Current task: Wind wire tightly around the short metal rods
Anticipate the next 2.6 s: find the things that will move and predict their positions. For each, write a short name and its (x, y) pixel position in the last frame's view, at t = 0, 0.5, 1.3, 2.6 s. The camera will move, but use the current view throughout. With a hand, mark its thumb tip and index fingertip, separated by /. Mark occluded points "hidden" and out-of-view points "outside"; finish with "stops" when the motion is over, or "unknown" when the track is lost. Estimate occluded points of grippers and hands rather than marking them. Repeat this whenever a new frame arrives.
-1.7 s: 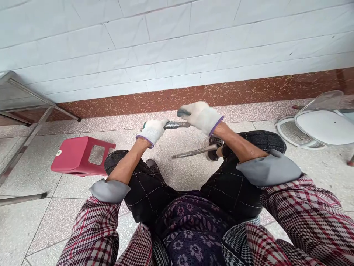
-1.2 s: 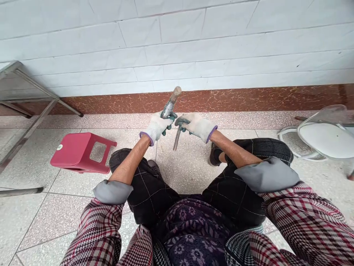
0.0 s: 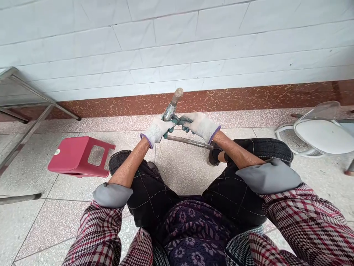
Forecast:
short rod wrapped with wire: (170, 111) (162, 108) (159, 98) (119, 106)
short rod with thinner wire coil: (188, 141) (186, 136) (167, 137) (197, 119)
left hand: (175, 122)/(176, 120) (169, 117)/(169, 113) (174, 103)/(171, 108) (129, 103)/(132, 108)
right hand: (181, 124)/(178, 127) (172, 133)/(173, 136) (168, 134)/(168, 126) (185, 121)/(187, 124)

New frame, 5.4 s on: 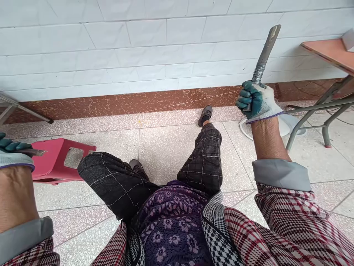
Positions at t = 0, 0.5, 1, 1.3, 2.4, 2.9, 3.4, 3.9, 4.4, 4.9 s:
short rod wrapped with wire: hidden hidden (80, 105) (133, 102) (143, 117) (144, 113) (133, 106) (125, 98) (124, 99) (114, 101)
short rod with thinner wire coil: (258, 72) (193, 112) (166, 128) stops

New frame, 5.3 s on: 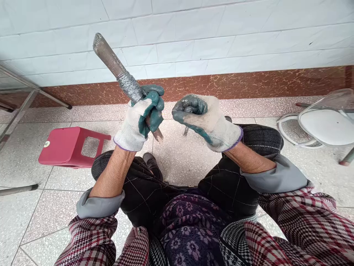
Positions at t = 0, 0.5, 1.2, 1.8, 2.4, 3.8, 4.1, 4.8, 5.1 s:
short rod wrapped with wire: (132, 88) (154, 106) (152, 109) (161, 130) (168, 132) (145, 107) (144, 109) stops
left hand: (158, 90)/(159, 94) (172, 119)/(168, 112) (168, 116)/(163, 114) (167, 128)/(170, 115) (162, 126)/(171, 119) (170, 120)/(160, 126) (168, 121)/(159, 124) (163, 118)/(150, 126) (165, 114)/(151, 124)
right hand: (169, 117)/(177, 115) (174, 108)/(180, 115) (172, 118)/(176, 118) (171, 116)/(178, 118) (174, 118)/(178, 122) (174, 126)/(176, 124) (177, 123)/(174, 123) (179, 122)/(174, 121) (183, 119)/(178, 113)

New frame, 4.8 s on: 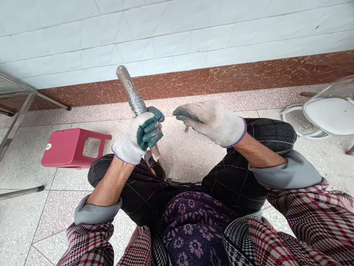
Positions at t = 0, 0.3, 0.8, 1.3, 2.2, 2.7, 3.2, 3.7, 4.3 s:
short rod wrapped with wire: (139, 109) (139, 109) (141, 110) (153, 108) (165, 92) (185, 114) (164, 93) (175, 92) (169, 99)
left hand: (161, 116)/(148, 125) (163, 111)/(149, 122) (159, 114)/(149, 121) (172, 116)/(161, 119) (176, 94)/(179, 94) (185, 122)/(187, 117) (169, 107)/(166, 104) (175, 104)/(175, 100) (168, 105)/(168, 103)
right hand: (179, 119)/(173, 118) (182, 115)/(177, 109) (184, 114)/(179, 116) (176, 115)/(166, 110) (212, 100)/(207, 104) (199, 96)/(195, 100) (174, 100)/(178, 105) (185, 99)/(190, 104) (191, 111)/(190, 113)

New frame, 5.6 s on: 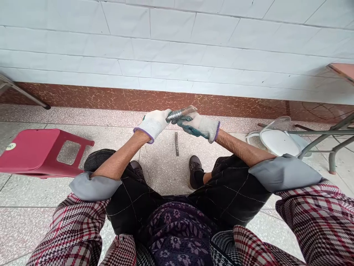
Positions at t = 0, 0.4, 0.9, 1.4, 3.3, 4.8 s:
short rod wrapped with wire: (174, 115) (178, 120) (173, 112) (175, 112) (160, 109) (156, 105)
left hand: (168, 120)/(169, 118) (180, 131)/(181, 121) (182, 101)/(179, 110) (184, 115)/(180, 101) (173, 114)/(171, 111) (171, 111)/(170, 105)

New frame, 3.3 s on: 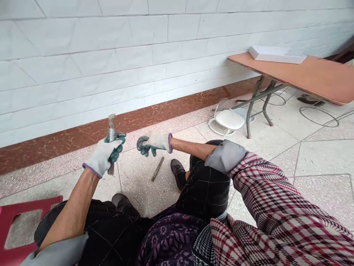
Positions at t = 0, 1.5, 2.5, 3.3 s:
short rod wrapped with wire: (112, 142) (103, 142) (98, 141) (96, 142)
left hand: (126, 141)/(125, 138) (118, 142)/(118, 135) (112, 133)/(112, 138) (115, 140)/(114, 142)

